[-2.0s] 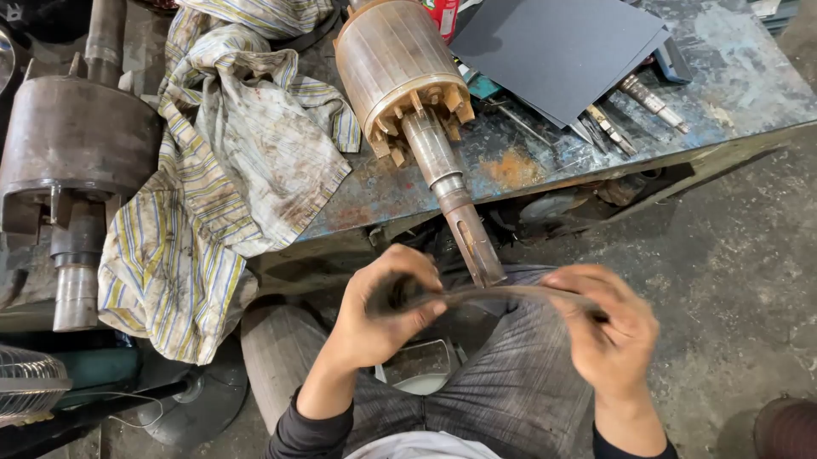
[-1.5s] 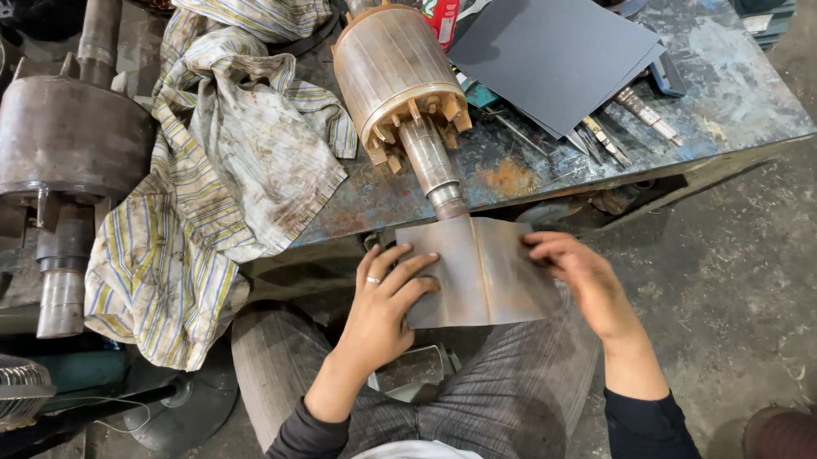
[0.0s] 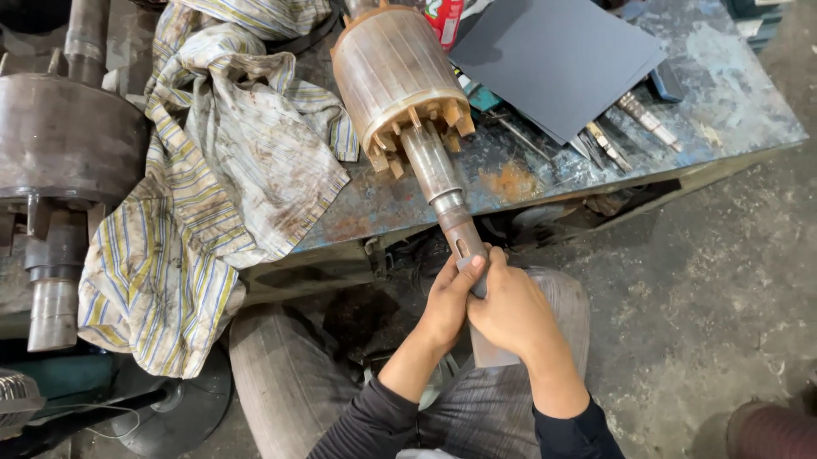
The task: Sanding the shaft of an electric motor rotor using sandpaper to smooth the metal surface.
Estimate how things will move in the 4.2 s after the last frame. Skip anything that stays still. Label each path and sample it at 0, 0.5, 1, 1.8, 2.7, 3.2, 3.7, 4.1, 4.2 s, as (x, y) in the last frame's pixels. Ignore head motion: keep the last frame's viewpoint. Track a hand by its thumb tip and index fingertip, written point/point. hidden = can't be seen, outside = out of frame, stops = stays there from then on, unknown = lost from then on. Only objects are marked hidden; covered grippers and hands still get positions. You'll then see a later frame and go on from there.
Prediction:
left hand: (484, 254)/(489, 246) (481, 252)/(491, 238) (469, 265)/(442, 242) (456, 274)/(439, 272) (456, 269)/(441, 263) (457, 268)/(442, 264) (459, 270)/(458, 282) (478, 282)/(463, 281) (481, 283)/(464, 281)
right hand: (458, 291)/(482, 271) (459, 280)/(488, 259) (464, 281)/(467, 246) (475, 240)/(456, 249) (474, 246)/(455, 258) (470, 240)/(452, 256) (467, 243)/(458, 261) (462, 244)/(460, 249) (462, 244)/(461, 247)

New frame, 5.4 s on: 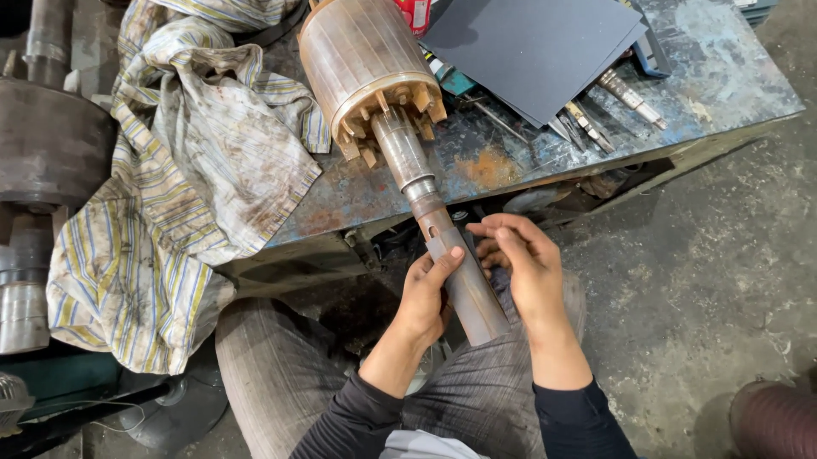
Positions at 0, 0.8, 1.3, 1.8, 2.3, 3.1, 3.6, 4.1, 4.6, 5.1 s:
worn gray sandpaper piece with rust stains: (468, 291) (451, 263) (459, 269) (463, 267) (467, 273) (462, 291) (462, 290) (467, 291) (472, 275) (473, 269)
left hand: (462, 245)/(468, 249) (455, 214)/(464, 233) (458, 223)/(454, 238) (462, 229)/(412, 195) (458, 229)/(458, 221) (491, 274)/(445, 271) (494, 263)/(469, 264) (503, 276)/(473, 262) (496, 282)/(462, 270) (492, 279)/(474, 262)
right hand: (501, 230)/(487, 221) (448, 258)/(452, 209) (469, 248)/(467, 245) (476, 238)/(470, 241) (480, 242)/(470, 240) (470, 241)/(462, 243) (477, 242)/(468, 240) (483, 233)/(470, 232) (487, 236)/(470, 235) (491, 236)/(476, 233)

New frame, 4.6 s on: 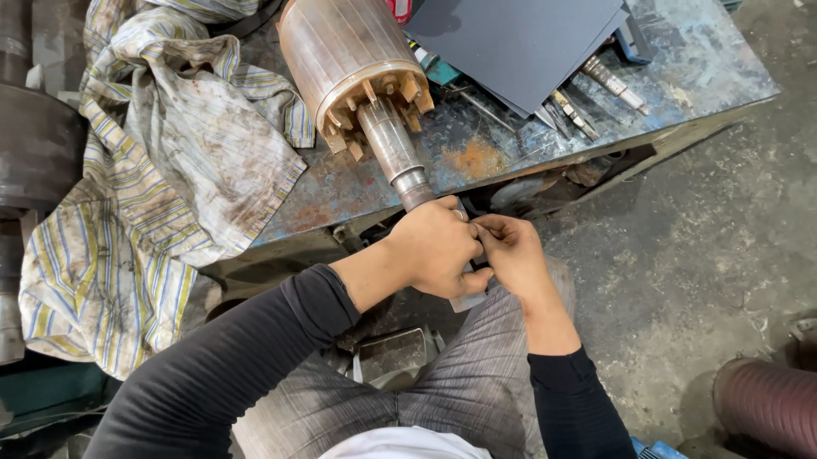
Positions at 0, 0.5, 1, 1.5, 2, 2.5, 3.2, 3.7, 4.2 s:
worn gray sandpaper piece with rust stains: (465, 268) (466, 262) (464, 265) (457, 273) (440, 252) (430, 242) (426, 232) (428, 235) (431, 238)
left hand: (490, 274)/(455, 263) (486, 271)/(467, 255) (491, 265)/(480, 253) (478, 227)/(480, 203) (384, 190)/(388, 173) (393, 192)/(422, 188) (392, 209)/(452, 214) (403, 216)/(458, 217) (404, 210)/(463, 208)
right hand: (479, 228)/(461, 227) (484, 228)/(468, 225) (484, 235)/(470, 229) (462, 227)/(451, 238) (444, 238)/(441, 203) (428, 243)/(425, 207) (431, 250)/(431, 208) (428, 256)/(432, 212) (430, 250)/(430, 214)

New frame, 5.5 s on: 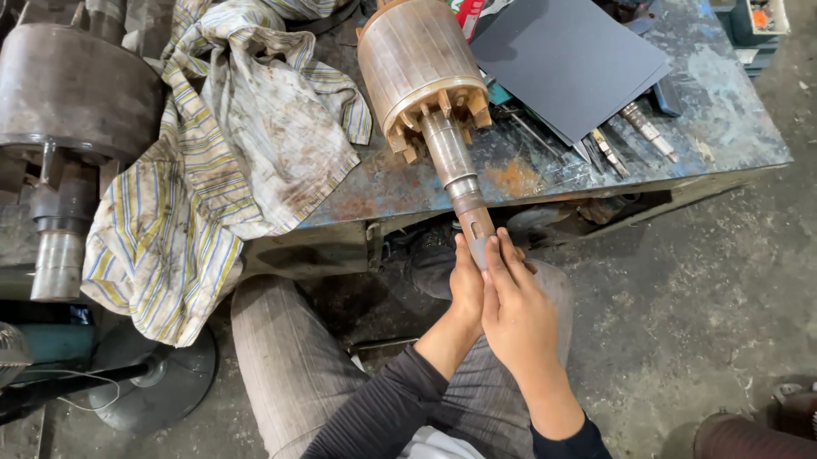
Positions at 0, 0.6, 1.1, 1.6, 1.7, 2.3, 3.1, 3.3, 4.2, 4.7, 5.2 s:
worn gray sandpaper piece with rust stains: (481, 263) (481, 248) (481, 250) (484, 251) (486, 247) (487, 247) (485, 261) (486, 262) (491, 267) stops
left hand: (467, 233)/(512, 235) (457, 217)/(486, 235) (480, 212)/(493, 218) (482, 214)/(504, 227) (479, 211)/(499, 226) (471, 207)/(501, 221) (468, 242)/(473, 233) (461, 244)/(475, 236) (482, 223)/(475, 233) (476, 242)/(454, 248) (486, 245)/(469, 255)
right hand: (487, 273)/(487, 241) (483, 255)/(493, 221) (482, 241)/(489, 210) (480, 247)/(493, 226) (476, 251)/(493, 223) (473, 244)/(498, 210) (468, 243)/(495, 217) (469, 242)/(494, 216) (486, 235)/(478, 225) (489, 237)/(484, 232) (493, 234)/(487, 231)

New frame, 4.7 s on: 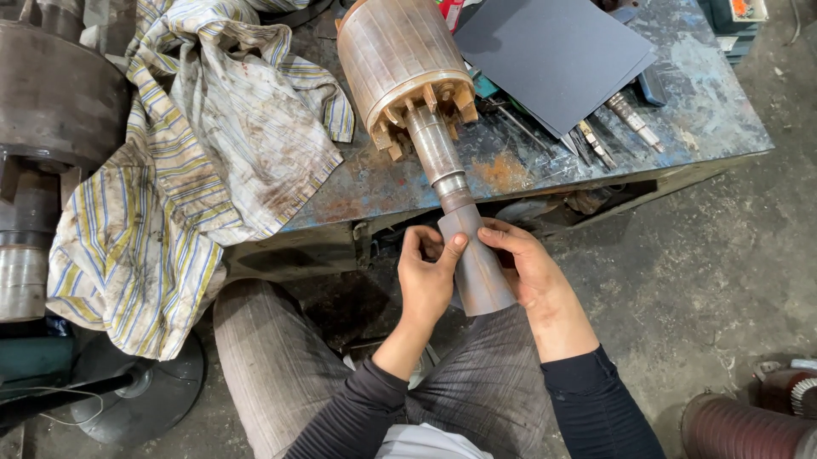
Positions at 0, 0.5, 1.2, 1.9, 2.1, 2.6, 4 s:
left hand: (462, 236)/(440, 243) (472, 239)/(456, 249) (520, 264)/(452, 235) (505, 261)/(474, 241) (503, 264)/(474, 242) (514, 261)/(493, 240) (464, 281)/(481, 252)
right hand: (475, 230)/(470, 226) (479, 228)/(473, 224) (474, 227)/(467, 221) (473, 234)/(468, 229) (478, 230)/(469, 229) (476, 231)/(475, 206) (426, 229)/(451, 171)

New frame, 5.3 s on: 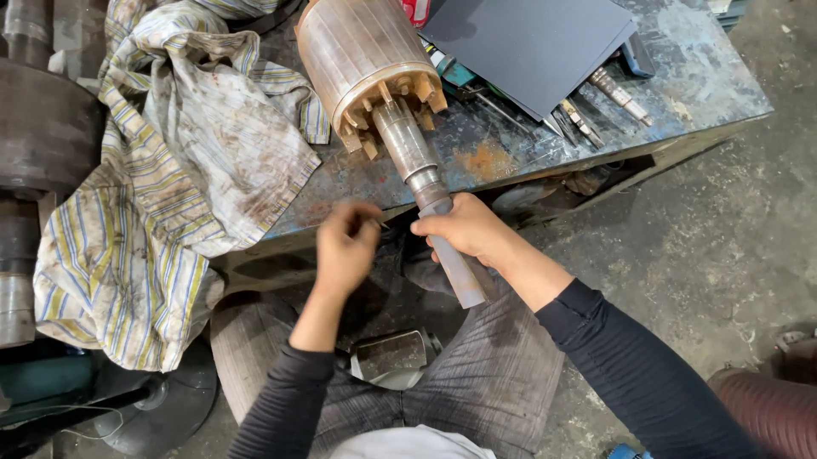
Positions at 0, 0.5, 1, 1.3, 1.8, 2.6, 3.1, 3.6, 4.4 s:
worn gray sandpaper piece with rust stains: (456, 258) (471, 249) (466, 257) (465, 251) (465, 262) (474, 281) (459, 278) (451, 265) (449, 265)
left hand: (370, 219)/(379, 212) (407, 74)/(390, 28) (403, 79)/(386, 29) (409, 79)/(388, 27) (401, 76)/(383, 27) (406, 76)/(384, 29) (387, 81)/(359, 33) (380, 83)/(352, 36) (375, 88)/(353, 36)
right hand: (412, 231)/(427, 229) (445, 222)/(438, 224) (422, 230)/(436, 230) (444, 222)/(432, 222) (422, 239)/(438, 230) (434, 259)/(444, 253) (437, 253)/(427, 252) (407, 235)/(421, 231) (404, 232)/(412, 207)

